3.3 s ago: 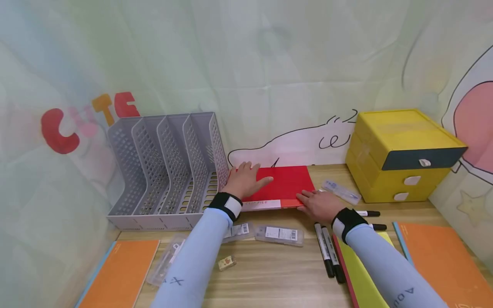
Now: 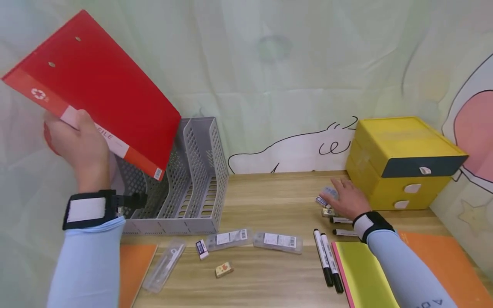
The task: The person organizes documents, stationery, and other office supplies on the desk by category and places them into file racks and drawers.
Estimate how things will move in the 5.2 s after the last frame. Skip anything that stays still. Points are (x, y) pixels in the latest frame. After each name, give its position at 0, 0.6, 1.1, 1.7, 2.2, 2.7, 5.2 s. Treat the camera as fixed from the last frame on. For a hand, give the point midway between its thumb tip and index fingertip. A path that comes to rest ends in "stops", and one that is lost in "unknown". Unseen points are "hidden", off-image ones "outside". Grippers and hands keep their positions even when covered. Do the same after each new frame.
red clip file folder: hidden (111, 120) (143, 150) (141, 152) (153, 165) (147, 164) (147, 164)

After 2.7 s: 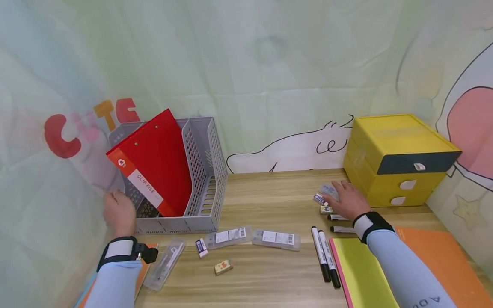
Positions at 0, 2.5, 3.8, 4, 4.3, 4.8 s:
orange notebook with blue spine: (142, 275) (137, 265) (185, 162) (191, 159) (198, 166) (198, 169)
left hand: (111, 192) (125, 229) (162, 148) (169, 151) (179, 163) (181, 169)

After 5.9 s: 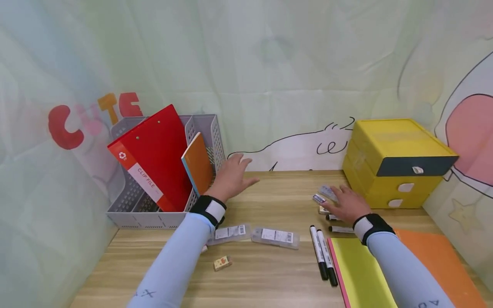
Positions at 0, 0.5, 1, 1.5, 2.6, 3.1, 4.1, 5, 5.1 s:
yellow notebook with pink spine: (360, 274) (360, 274) (357, 266) (355, 267) (359, 264) (358, 253) (312, 209) (254, 148) (244, 139)
left hand: (244, 170) (243, 185) (242, 186) (242, 188) (245, 191) (247, 190) (293, 189) (231, 146) (220, 140)
right hand: (316, 196) (322, 233) (324, 228) (323, 232) (325, 226) (323, 210) (295, 167) (313, 196) (311, 199)

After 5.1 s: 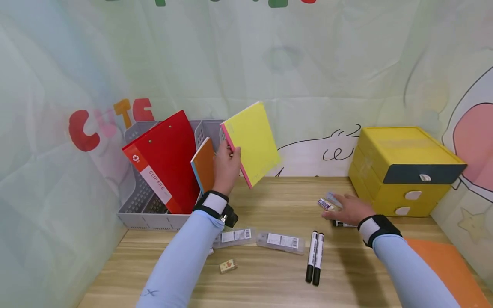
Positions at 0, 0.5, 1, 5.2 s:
yellow notebook with pink spine: (252, 144) (191, 109) (198, 135) (210, 169)
left hand: (228, 144) (175, 125) (181, 147) (253, 194)

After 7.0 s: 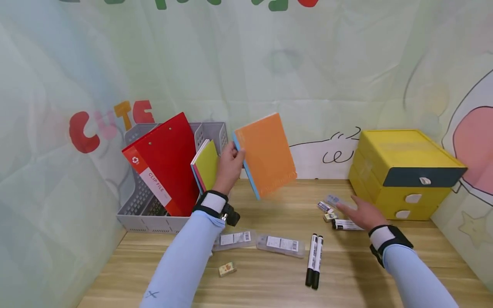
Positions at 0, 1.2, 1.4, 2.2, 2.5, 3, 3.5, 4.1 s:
orange notebook with blue spine: (267, 156) (202, 140) (207, 152) (210, 169) stops
left hand: (235, 146) (181, 148) (189, 157) (195, 180) (207, 171) (246, 187) (248, 204) (248, 201)
right hand: (334, 200) (333, 203) (333, 203) (332, 205) (333, 205) (339, 203) (361, 201) (414, 182)

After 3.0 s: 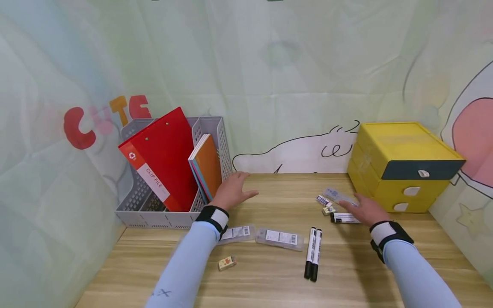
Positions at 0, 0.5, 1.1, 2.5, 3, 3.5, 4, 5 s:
dark teal drawer: (423, 169) (423, 169) (422, 169) (440, 187) stops
small yellowish eraser: (328, 210) (328, 210) (328, 210) (328, 210) (328, 210) (328, 210) (324, 211) (332, 180)
left hand: (245, 183) (247, 199) (247, 196) (243, 199) stops
right hand: (338, 198) (359, 195) (413, 176) (444, 208) (393, 215) (333, 205) (317, 213) (324, 184)

